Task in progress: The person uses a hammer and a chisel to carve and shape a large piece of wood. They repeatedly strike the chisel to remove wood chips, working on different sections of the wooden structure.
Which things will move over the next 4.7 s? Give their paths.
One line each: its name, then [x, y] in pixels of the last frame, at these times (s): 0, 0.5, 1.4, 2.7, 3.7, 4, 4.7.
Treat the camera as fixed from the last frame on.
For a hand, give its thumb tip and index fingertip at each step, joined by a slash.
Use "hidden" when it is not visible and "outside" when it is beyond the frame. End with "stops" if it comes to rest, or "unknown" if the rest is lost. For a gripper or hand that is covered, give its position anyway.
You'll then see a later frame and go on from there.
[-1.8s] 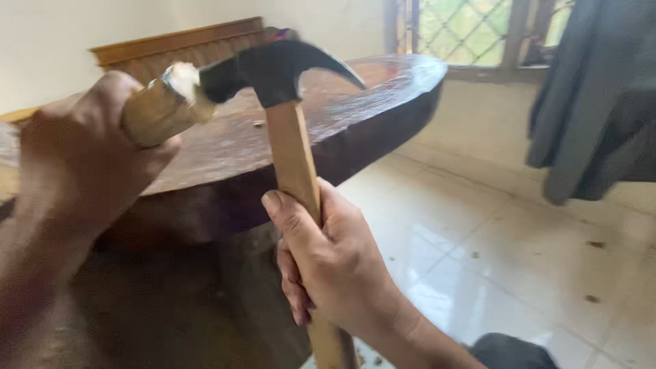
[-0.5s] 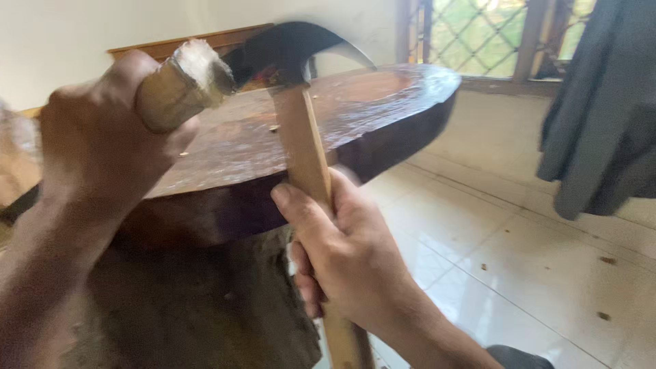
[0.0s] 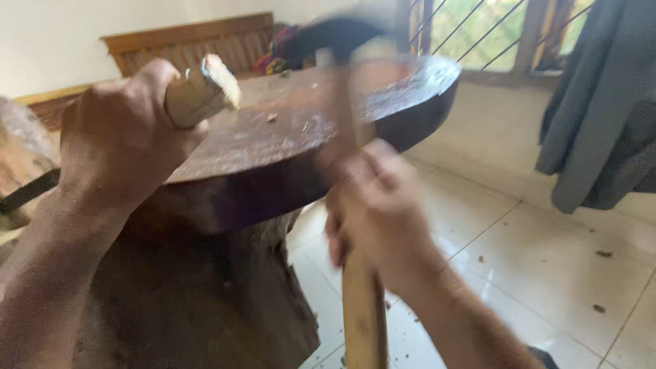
claw hammer with wooden handle: [352, 159] [327, 196] [421, 132] [452, 136] [466, 157] [455, 187] [376, 168]
chisel with wire-bound wooden handle: [149, 118] [141, 138] [132, 134] [155, 131] [156, 167] [123, 160] [129, 167]
left hand: [192, 114]/[163, 100] [190, 122]/[161, 97] [189, 139]/[156, 104] [202, 127]/[183, 115] [210, 175]/[187, 127] [181, 146]/[156, 116] [183, 177]/[152, 138]
right hand: [331, 155]/[329, 173] [323, 141]/[316, 160] [404, 142]/[393, 168] [439, 108]/[423, 127] [437, 175]/[431, 201] [426, 214]/[421, 236] [365, 199]/[349, 200]

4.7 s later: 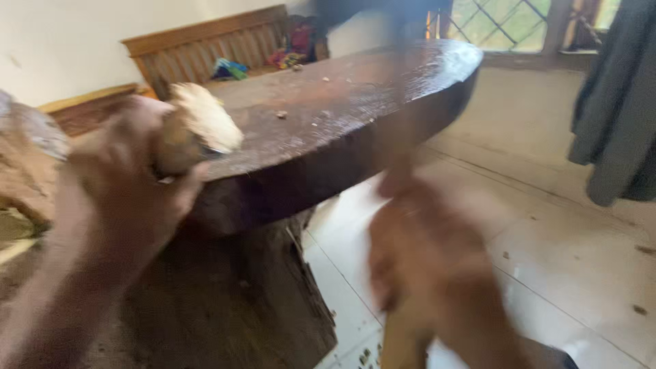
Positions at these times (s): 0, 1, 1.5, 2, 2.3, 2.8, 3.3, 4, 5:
claw hammer with wooden handle: [402, 154] [521, 222] [319, 236] [542, 190] [549, 251] [542, 183] [448, 164] [522, 227] [403, 184]
chisel with wire-bound wooden handle: [144, 159] [143, 162] [150, 171] [118, 179] [105, 186] [120, 186] [116, 183] [115, 184] [153, 151]
left hand: [199, 168]/[165, 128] [200, 164]/[169, 145] [207, 175]/[180, 133] [177, 190]/[142, 138] [183, 186]/[148, 134] [190, 190]/[157, 157] [184, 185]/[148, 155] [185, 191]/[157, 156] [224, 158]/[192, 125]
right hand: [390, 189]/[371, 190] [446, 159]/[423, 164] [333, 237]/[333, 229] [605, 150]/[523, 174] [632, 149]/[568, 201] [425, 195]/[405, 197] [424, 239]/[412, 256] [613, 89]/[527, 103] [374, 224]/[372, 245]

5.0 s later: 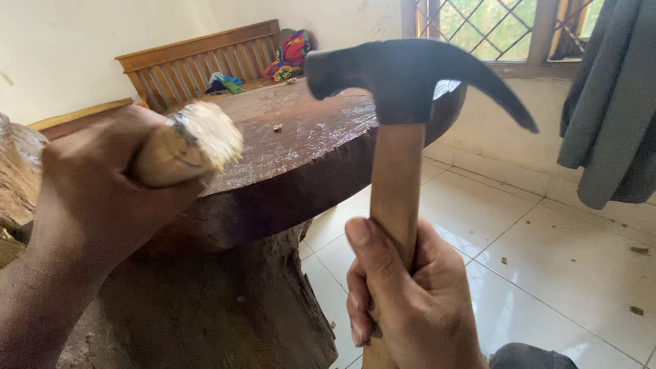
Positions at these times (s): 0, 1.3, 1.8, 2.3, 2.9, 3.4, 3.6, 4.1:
claw hammer with wooden handle: [395, 195] [305, 203] [379, 154] [409, 153] [389, 132] [335, 172] [375, 152] [358, 155]
chisel with wire-bound wooden handle: [133, 169] [143, 176] [157, 170] [148, 154] [151, 156] [146, 169] [139, 161] [142, 165]
left hand: [209, 173]/[175, 141] [210, 157]/[181, 149] [211, 156]/[186, 141] [199, 143]/[176, 131] [196, 130]/[177, 137] [184, 143]/[175, 135] [186, 134]/[176, 128] [190, 129]/[171, 140]
right hand: [366, 237]/[366, 259] [287, 212]/[289, 234] [367, 197]/[361, 200] [404, 130]/[376, 145] [365, 106]/[358, 122] [341, 117]/[325, 145] [349, 120]/[354, 151] [357, 61]/[337, 107]

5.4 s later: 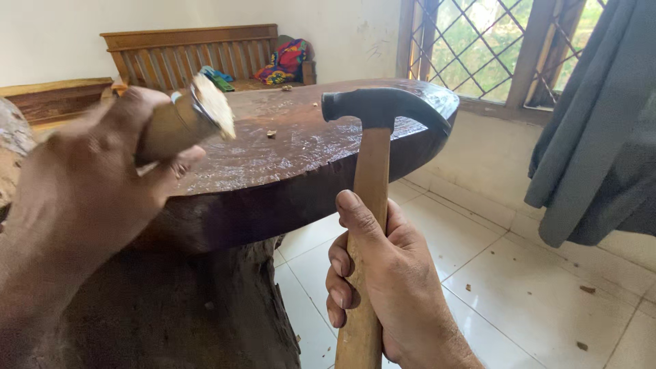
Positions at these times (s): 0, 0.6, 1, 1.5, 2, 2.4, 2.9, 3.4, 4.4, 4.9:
claw hammer with wooden handle: [369, 205] [385, 189] [421, 181] [494, 208] [494, 224] [415, 185] [529, 236] [360, 198] [414, 207] [363, 191]
chisel with wire-bound wooden handle: [133, 144] [182, 196] [130, 181] [134, 171] [144, 176] [129, 195] [129, 188] [117, 179] [116, 179] [121, 174]
left hand: [188, 154]/[153, 111] [224, 200]/[214, 172] [182, 185]/[159, 158] [187, 180]/[164, 145] [191, 186]/[175, 157] [185, 185]/[168, 163] [188, 189]/[165, 157] [175, 188]/[156, 174] [174, 186]/[152, 152] [182, 188]/[160, 163]
right hand: [350, 196]/[350, 220] [367, 190]/[361, 211] [408, 178]/[391, 207] [530, 156]/[482, 183] [501, 147]/[464, 141] [414, 226]/[402, 238] [571, 214]/[505, 232] [364, 241]/[356, 240] [406, 258]/[392, 273] [372, 200]/[349, 197]

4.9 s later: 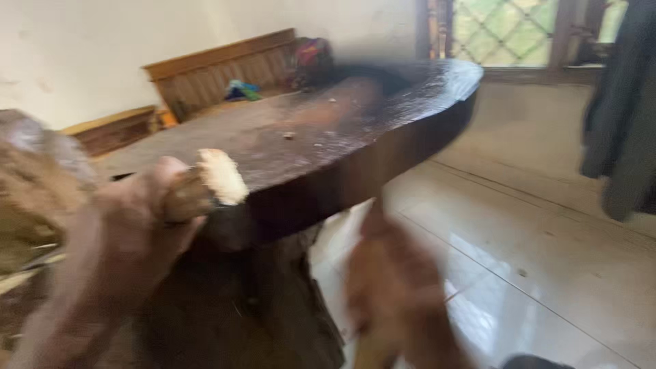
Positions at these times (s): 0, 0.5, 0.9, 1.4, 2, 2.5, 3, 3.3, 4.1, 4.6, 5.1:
claw hammer with wooden handle: [371, 200] [372, 206] [379, 190] [326, 206] [304, 219] [410, 148] [393, 217] [341, 182] [264, 210] [398, 163] [286, 222]
chisel with wire-bound wooden handle: [154, 205] [124, 219] [154, 198] [132, 201] [154, 200] [140, 204] [136, 207] [135, 221] [119, 220] [104, 206] [122, 205]
left hand: [207, 212]/[186, 191] [201, 217]/[147, 178] [198, 180]/[169, 163] [179, 165]/[157, 161] [186, 174]/[171, 171] [175, 180]/[154, 181] [175, 180]/[151, 182] [166, 191]/[145, 189] [163, 190]/[136, 188] [144, 185]/[120, 180] [167, 183]/[144, 179]
right hand: [379, 209]/[359, 207] [355, 256]/[352, 271] [353, 224]/[355, 256] [313, 248]/[327, 256] [304, 254]/[308, 228] [395, 193]/[385, 216] [389, 206]/[375, 209] [325, 198]/[314, 193] [259, 238]/[264, 225] [334, 192]/[321, 184] [288, 260]/[295, 232]

